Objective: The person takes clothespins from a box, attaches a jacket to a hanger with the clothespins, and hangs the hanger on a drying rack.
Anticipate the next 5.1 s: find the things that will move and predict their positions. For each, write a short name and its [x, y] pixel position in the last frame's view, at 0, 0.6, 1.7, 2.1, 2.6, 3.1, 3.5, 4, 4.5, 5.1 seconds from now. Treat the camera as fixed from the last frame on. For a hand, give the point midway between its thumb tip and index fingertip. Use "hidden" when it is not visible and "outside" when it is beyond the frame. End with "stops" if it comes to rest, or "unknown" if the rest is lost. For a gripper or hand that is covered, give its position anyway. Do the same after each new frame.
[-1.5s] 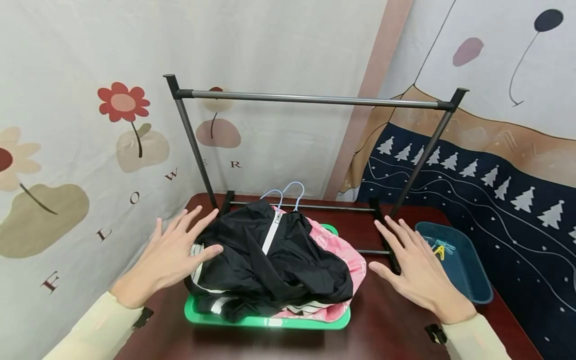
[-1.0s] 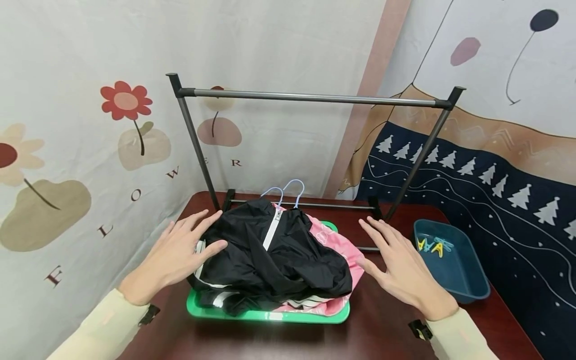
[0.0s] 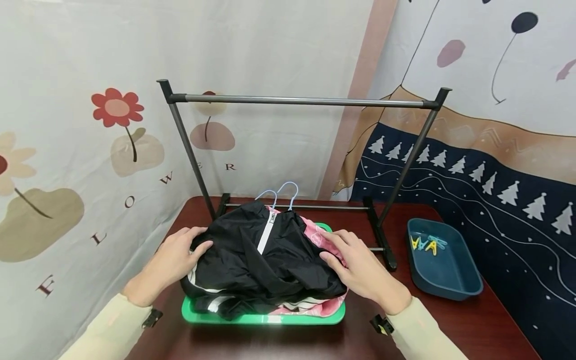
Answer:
black jacket on a blue hanger: [265, 260] [265, 260] [267, 252] [268, 248] [271, 246] [272, 247] [273, 246] [275, 245] [276, 245] [278, 249]
left hand: [201, 237] [198, 240] [192, 222] [190, 214] [191, 215] [218, 207] [218, 211] [220, 206] [223, 201] [218, 212]
right hand: [313, 247] [311, 256] [316, 246] [327, 243] [338, 236] [340, 236] [340, 238] [341, 236] [345, 234] [350, 239]

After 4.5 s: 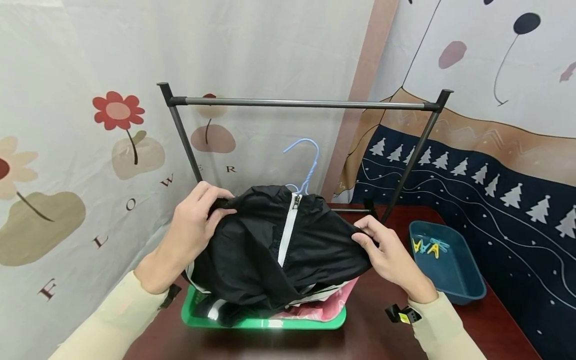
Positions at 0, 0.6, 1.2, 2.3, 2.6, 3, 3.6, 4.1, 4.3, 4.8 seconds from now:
yellow clothespin: [417, 246] [417, 246] [417, 246] [417, 246] [417, 247] [423, 257] [439, 264] [438, 253] [437, 243] [423, 228]
left hand: [223, 204] [218, 215] [213, 217] [211, 220] [212, 223] [211, 223] [212, 226] stops
right hand: [346, 237] [351, 242] [393, 226] [413, 248] [415, 248] [416, 252] [425, 258] [428, 251] [428, 245] [414, 229]

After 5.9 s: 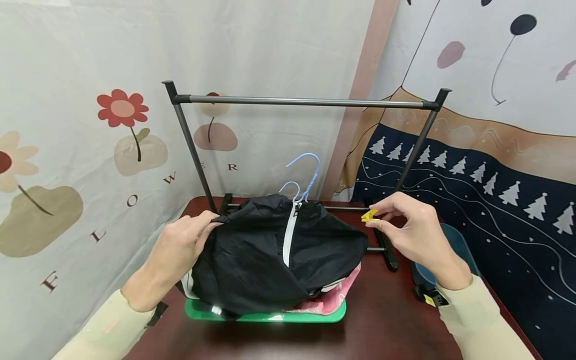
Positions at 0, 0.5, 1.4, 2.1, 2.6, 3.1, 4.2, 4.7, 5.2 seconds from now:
yellow clothespin: [369, 215] [332, 213] [283, 196] [257, 199] [258, 202] [255, 199] [241, 198] stops
left hand: [213, 226] [213, 225] [216, 220] [219, 217] [221, 217] [221, 216] [218, 221] [218, 218] [214, 221]
right hand: [365, 220] [331, 215] [278, 192] [243, 192] [241, 201] [236, 201] [252, 201] [275, 202] [299, 204]

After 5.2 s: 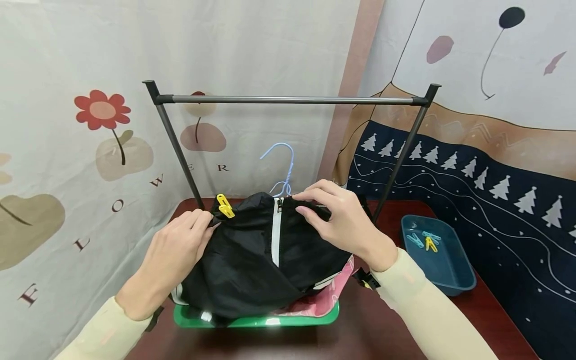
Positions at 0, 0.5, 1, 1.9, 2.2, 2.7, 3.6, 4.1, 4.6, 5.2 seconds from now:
left hand: [201, 227] [198, 226] [194, 228] [188, 230] [186, 231] unknown
right hand: [289, 206] [317, 204] [353, 202] [395, 208] [401, 212] [406, 221] [407, 237] [408, 241] [412, 246] [417, 243]

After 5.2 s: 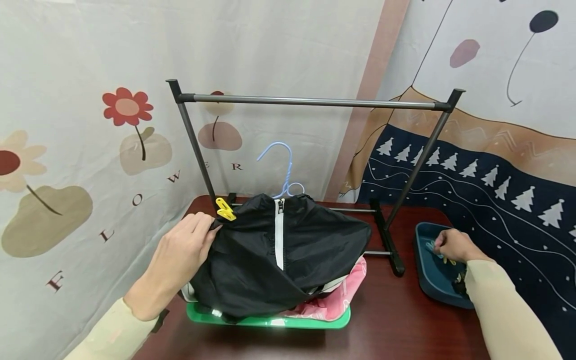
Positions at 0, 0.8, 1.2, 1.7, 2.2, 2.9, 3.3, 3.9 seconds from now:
teal clothespin: [435, 247] [437, 237] [440, 231] [436, 228] [421, 226] [397, 225] [389, 222] [376, 214]
right hand: [431, 250] [433, 236] [432, 230] [430, 225] [416, 227] [390, 223] [383, 221] [368, 214]

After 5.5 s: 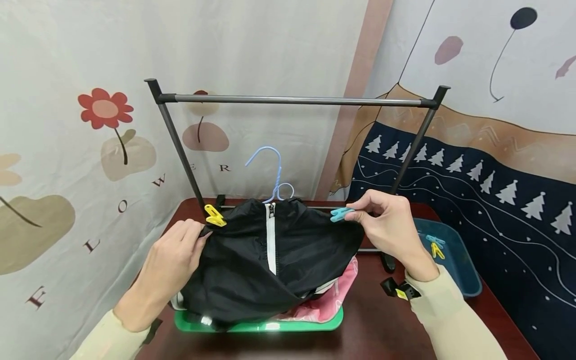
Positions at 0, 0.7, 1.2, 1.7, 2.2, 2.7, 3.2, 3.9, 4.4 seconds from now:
right hand: [340, 213] [336, 212] [332, 213] [329, 210] [333, 211] [328, 227] [325, 232] [329, 231] [329, 229]

